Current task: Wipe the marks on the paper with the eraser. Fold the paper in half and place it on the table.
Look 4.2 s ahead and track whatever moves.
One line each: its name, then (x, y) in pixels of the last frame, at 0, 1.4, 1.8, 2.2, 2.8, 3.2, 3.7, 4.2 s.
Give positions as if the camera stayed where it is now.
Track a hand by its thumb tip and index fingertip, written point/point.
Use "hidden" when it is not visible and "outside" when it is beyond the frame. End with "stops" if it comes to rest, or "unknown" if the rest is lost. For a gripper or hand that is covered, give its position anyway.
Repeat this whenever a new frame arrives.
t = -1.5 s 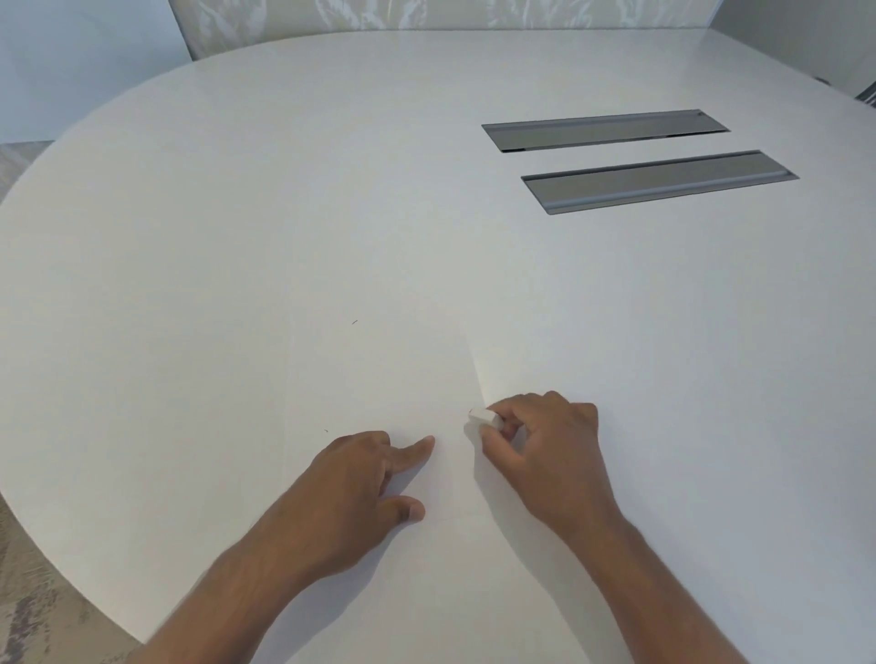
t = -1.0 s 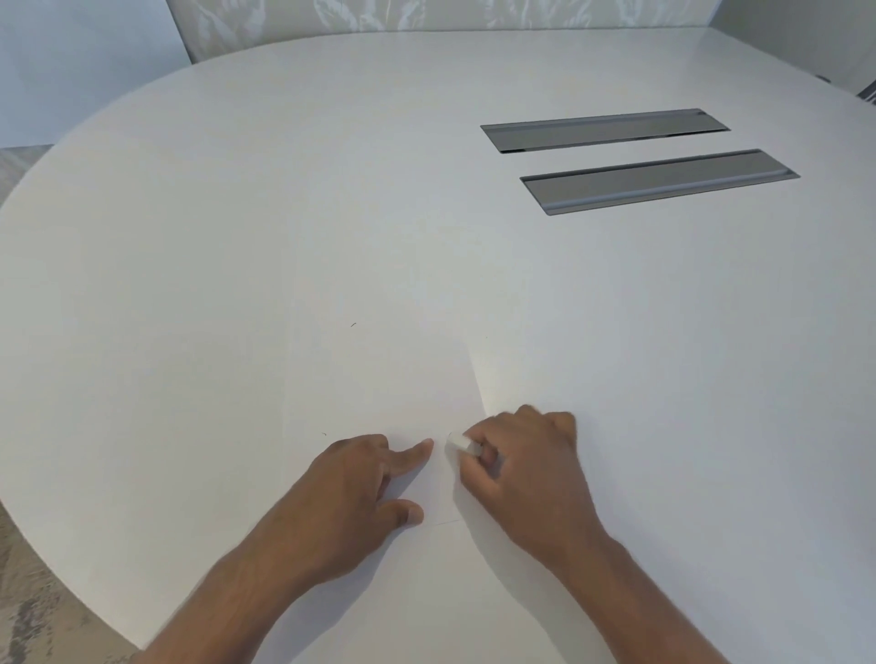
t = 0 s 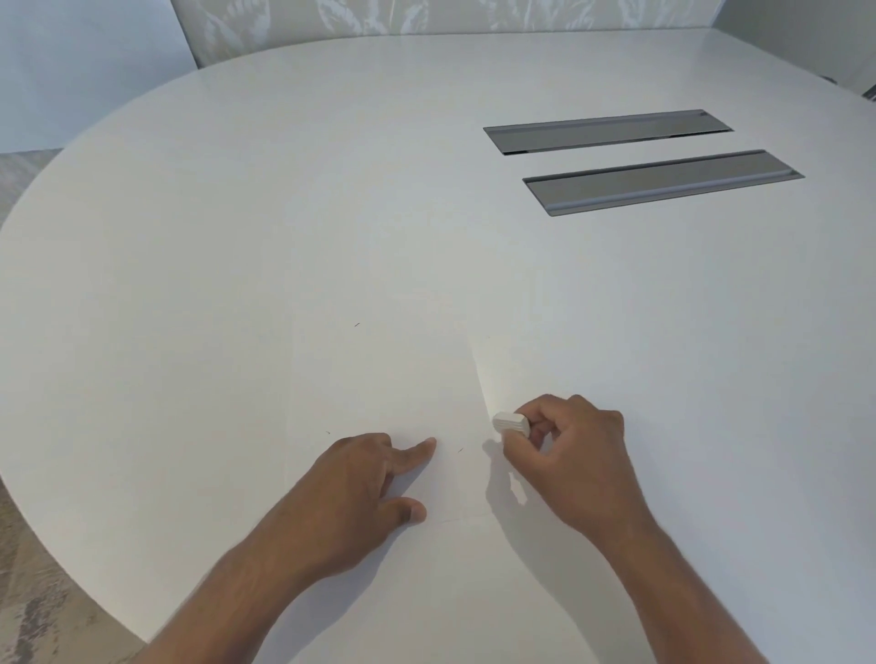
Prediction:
small white eraser: (511, 423) (602, 430) stops
white sheet of paper: (389, 419) (389, 419) (384, 418) (383, 397) (404, 399) (416, 360) (407, 327) (407, 346)
left hand: (426, 491)/(440, 423) (282, 315)/(292, 290) (306, 313)/(310, 286) (298, 317)/(302, 290) (299, 316)/(302, 293) (295, 258)/(304, 278) (276, 303)/(282, 300) (250, 342)/(248, 342)
right hand: (507, 429)/(517, 445) (475, 509)/(529, 482) (447, 505)/(488, 496) (448, 449)/(489, 410) (451, 457)/(442, 436) (505, 429)/(492, 390) (545, 358)/(522, 349) (517, 387)/(500, 376)

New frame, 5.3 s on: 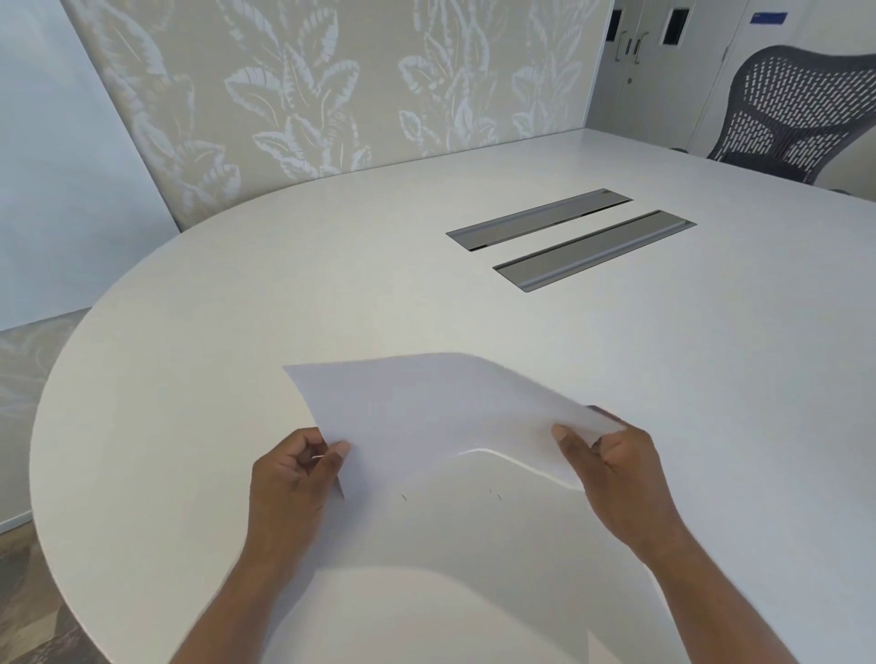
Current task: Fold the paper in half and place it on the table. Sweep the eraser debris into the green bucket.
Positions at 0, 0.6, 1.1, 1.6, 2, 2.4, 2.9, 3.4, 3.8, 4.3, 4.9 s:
white sheet of paper: (452, 407) (533, 319) (491, 359) (488, 356) (492, 371) (504, 374) stops
left hand: (343, 447)/(347, 450) (441, 411)/(424, 403) (463, 396)/(475, 377) (463, 389)/(472, 379) (436, 393)/(420, 365) (380, 444)/(388, 435) (332, 501)/(348, 470) stops
right hand: (559, 429)/(571, 474) (581, 393)/(579, 380) (587, 395)/(623, 371) (528, 425)/(516, 426) (529, 439)/(517, 442) (532, 463)/(514, 426) (402, 622)/(389, 540) (401, 628)/(384, 553) (478, 543)/(479, 481) (416, 549)/(405, 487) (415, 563)/(404, 499)

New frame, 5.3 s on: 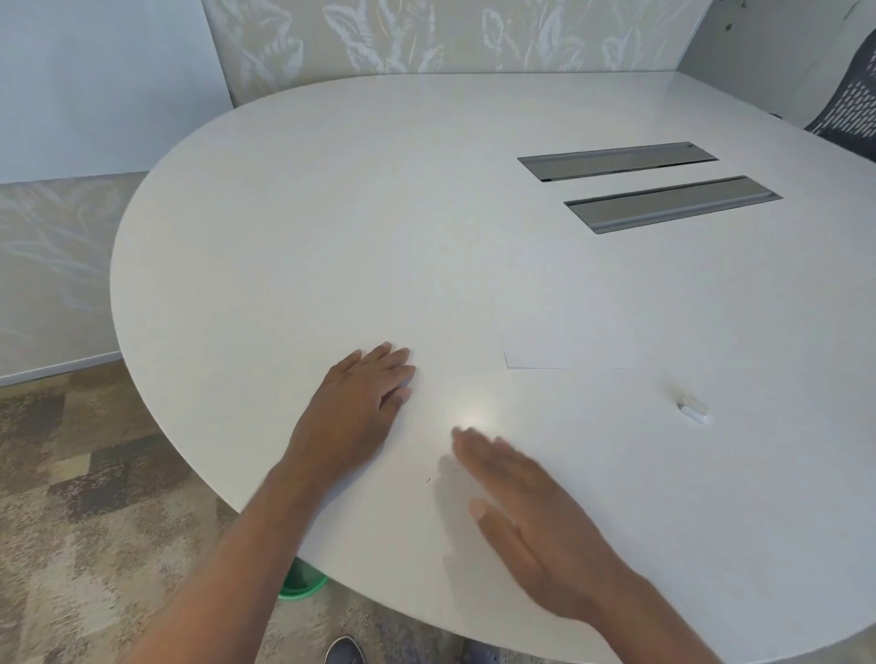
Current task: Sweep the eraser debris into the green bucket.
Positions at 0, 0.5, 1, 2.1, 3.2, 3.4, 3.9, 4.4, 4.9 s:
green plastic bucket: (301, 579) (301, 579) (301, 579) (301, 579) (301, 579) (301, 579) (293, 555) (248, 570) (108, 555)
left hand: (397, 385)/(414, 372) (394, 387)/(411, 387) (392, 386)/(408, 386) (393, 393)/(405, 371) (150, 624)/(141, 609) (193, 620)/(186, 612) (263, 596)/(259, 597) (219, 620)/(223, 616) (64, 620)/(41, 641)
right hand: (477, 499)/(458, 437) (431, 529)/(426, 453) (408, 557)/(395, 484) (457, 510)/(465, 441) (251, 577)/(261, 549) (289, 573)/(300, 550) (328, 563)/(329, 560) (293, 582)/(285, 573) (189, 554)/(176, 543)

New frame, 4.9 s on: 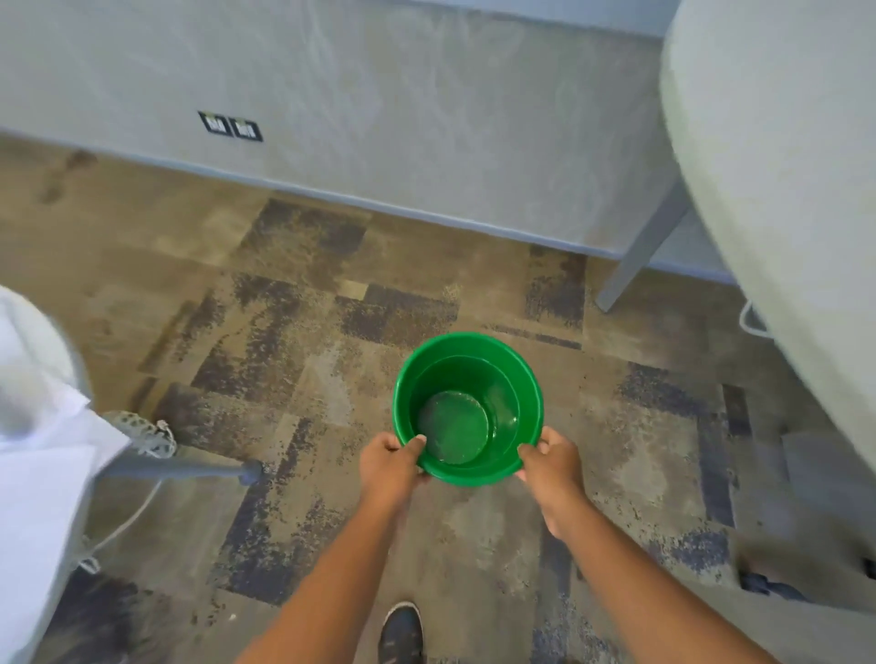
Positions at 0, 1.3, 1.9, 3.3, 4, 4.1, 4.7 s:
green plastic bucket: (468, 408) outside outside outside outside outside outside
left hand: (419, 443)/(406, 451) outside outside outside outside outside outside
right hand: (523, 452)/(515, 433) outside unknown

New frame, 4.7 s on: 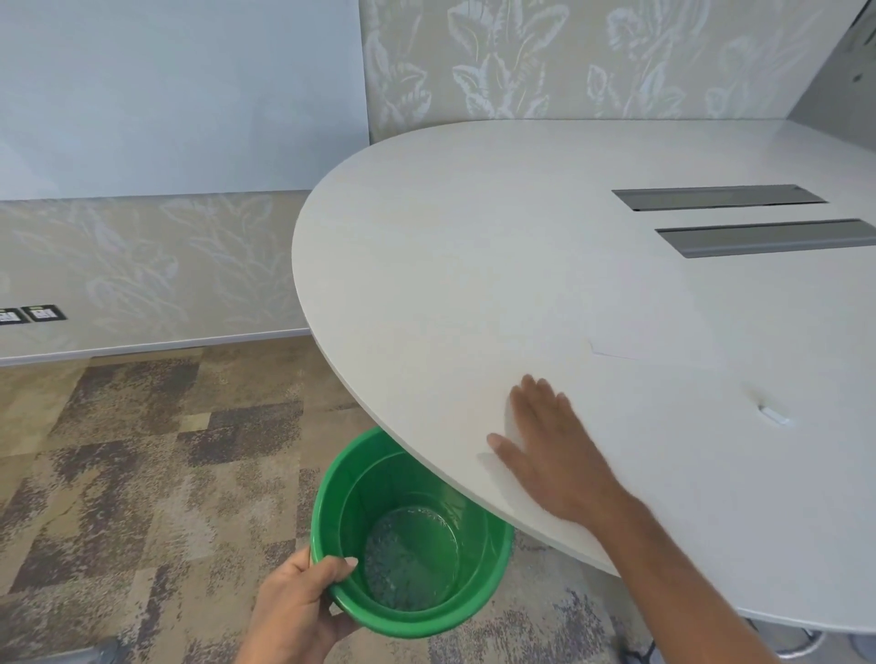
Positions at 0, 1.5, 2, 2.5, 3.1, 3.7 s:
green plastic bucket: (411, 531) (293, 545) (284, 546) (326, 556) (388, 519) (393, 523)
left hand: (362, 585)/(364, 559) (245, 618)/(229, 617) (240, 587)/(235, 596) (298, 585)/(294, 576) (366, 552)/(361, 544) (373, 564)/(367, 548)
right hand: (497, 433)/(519, 385) (361, 533)/(384, 471) (339, 550)/(331, 543) (369, 566)/(367, 556) (413, 548)/(414, 541) (420, 554)/(424, 549)

